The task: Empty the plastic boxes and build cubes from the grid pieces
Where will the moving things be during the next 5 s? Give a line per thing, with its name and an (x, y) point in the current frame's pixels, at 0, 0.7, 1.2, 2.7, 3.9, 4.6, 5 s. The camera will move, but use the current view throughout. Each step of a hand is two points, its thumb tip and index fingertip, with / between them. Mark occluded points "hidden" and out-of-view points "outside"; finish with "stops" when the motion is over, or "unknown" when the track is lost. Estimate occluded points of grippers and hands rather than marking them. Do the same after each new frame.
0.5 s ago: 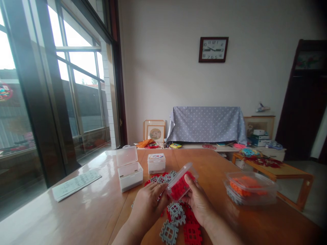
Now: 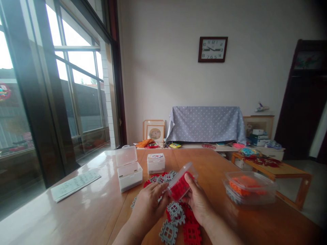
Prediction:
clear plastic box (red pieces' box): (182, 184) (182, 183) (181, 185) (184, 180) (171, 185) (167, 187) (166, 186)
clear plastic lid (red pieces' box): (180, 176) (180, 175) (179, 176) (180, 173) (171, 177) (167, 179) (167, 178)
bunch of red grid pieces: (180, 187) (180, 186) (178, 189) (185, 183) (172, 188) (168, 190) (166, 188)
left hand: (167, 194)/(171, 187) (166, 191)/(169, 185) (167, 189)/(169, 190) (180, 184)/(181, 177) (169, 181)/(155, 169) (170, 185)/(154, 170) (171, 186)/(153, 168)
right hand: (188, 176)/(182, 177) (189, 177)/(183, 178) (186, 177)/(182, 178) (177, 187)/(185, 172) (184, 184)/(181, 174) (180, 188)/(175, 182) (180, 188)/(176, 180)

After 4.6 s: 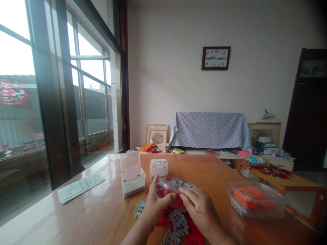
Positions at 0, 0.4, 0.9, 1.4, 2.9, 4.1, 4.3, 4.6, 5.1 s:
clear plastic box (red pieces' box): (170, 195) (169, 193) (170, 192) (170, 192) hidden (177, 190) (177, 189) (175, 186) (172, 182)
clear plastic lid (red pieces' box): (171, 186) (170, 185) (171, 186) (170, 185) hidden (178, 182) (178, 180) (192, 167) (200, 166)
bunch of red grid pieces: (171, 197) (170, 195) (169, 194) (169, 194) hidden (178, 191) (177, 189) (176, 187) (172, 184)

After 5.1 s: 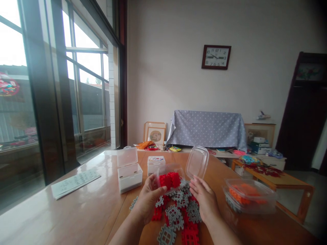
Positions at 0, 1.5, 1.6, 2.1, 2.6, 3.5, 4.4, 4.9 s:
clear plastic box (red pieces' box): (170, 178) (160, 174) (161, 176) (167, 183) (168, 183) (169, 183) (179, 170) (182, 164)
clear plastic lid (red pieces' box): (197, 163) (187, 164) (185, 164) (170, 178) (169, 178) (169, 178) (180, 164) (183, 159)
bunch of red grid pieces: (170, 180) (175, 195) stops
left hand: (165, 186)/(160, 174) (153, 175)/(147, 170) (152, 175)/(147, 171) (152, 175)/(154, 173) (154, 176)/(155, 175) (153, 178)/(157, 175) (147, 178)/(148, 181) (146, 178)/(146, 182)
right hand: (196, 179)/(194, 177) (191, 181)/(188, 177) (190, 181)/(188, 176) (189, 188)/(184, 178) (189, 192)/(183, 178) (189, 181)/(184, 179) (194, 172)/(194, 175) (193, 165)/(194, 168)

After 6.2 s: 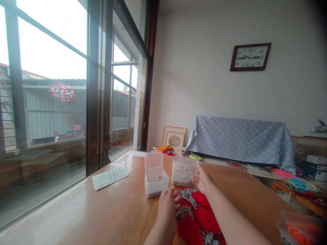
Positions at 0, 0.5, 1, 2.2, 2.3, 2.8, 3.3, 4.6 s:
clear plastic box (orange pieces' box): (305, 232) (305, 232) (305, 232) (297, 223) (272, 212) (215, 208) (210, 198) (197, 199)
clear plastic lid (orange pieces' box): (307, 225) (307, 225) (307, 225) (299, 214) (273, 203) (216, 199) (211, 191) (200, 191)
bunch of orange grid pieces: (303, 233) (303, 233) (303, 233) (279, 216) (255, 206) (208, 200) (206, 193) (197, 200)
left hand: (174, 186)/(174, 190) (175, 187)/(175, 190) (182, 189)/(180, 190) (196, 193)/(192, 196) (207, 203)/(199, 198) (223, 227)/(196, 188) (219, 219)/(192, 183) (200, 196)/(205, 192)
right hand: (197, 163)/(196, 170) (201, 166)/(199, 171) (236, 193)/(238, 187) (306, 227)/(299, 214) (278, 215)/(271, 203) (215, 216)/(210, 202) (220, 215)/(221, 198) (223, 215)/(213, 202)

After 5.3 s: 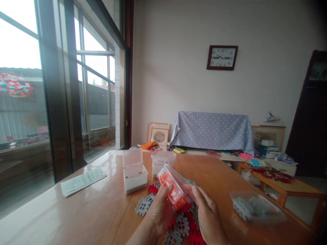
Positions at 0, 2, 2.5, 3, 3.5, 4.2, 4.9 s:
clear plastic box (orange pieces' box): (174, 189) (160, 177) (155, 176) (160, 176) (153, 172) (143, 172) (115, 175)
clear plastic lid (orange pieces' box): (178, 182) (197, 183) (195, 179) (189, 178) (183, 183) (179, 187) (140, 206)
left hand: (171, 185)/(176, 179) (157, 175)/(157, 173) (146, 176)/(152, 174) (150, 177)/(159, 176) (144, 177)/(153, 174) (133, 175)/(144, 174) (102, 177)/(114, 173)
right hand: (194, 191)/(186, 186) (209, 183)/(205, 184) (207, 183)/(205, 184) (203, 184)/(201, 183) (200, 188)/(197, 186) (198, 189)/(195, 187) (160, 202)/(160, 200)

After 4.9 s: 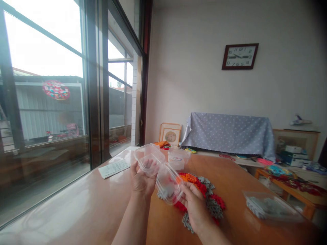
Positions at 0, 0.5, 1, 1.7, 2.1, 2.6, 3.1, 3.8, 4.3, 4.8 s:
clear plastic box (orange pieces' box): (149, 161) (142, 169) (139, 195) (139, 189) stops
clear plastic lid (orange pieces' box): (169, 184) (141, 204) stops
lidded clear box of grey grid pieces: (270, 208) (270, 208) (270, 208) (270, 208) (270, 208) (265, 203) (214, 177) (201, 182) (201, 187) (202, 188)
left hand: (139, 162)/(146, 160) (132, 172)/(137, 171) (131, 186)/(127, 183) (146, 196)/(144, 186) (184, 185)/(184, 178) (191, 187)/(193, 184) (206, 199)/(190, 173) (206, 188)/(191, 170) (206, 198)/(196, 174) (210, 198)/(198, 175)
right hand: (182, 184)/(181, 184) (161, 204)/(158, 195) (188, 198)/(184, 197) (200, 193)/(195, 190) (242, 197)/(244, 188) (257, 202)/(254, 196) (214, 184)/(210, 177) (220, 177)/(218, 173) (214, 182)/(214, 186) (213, 184)/(217, 189)

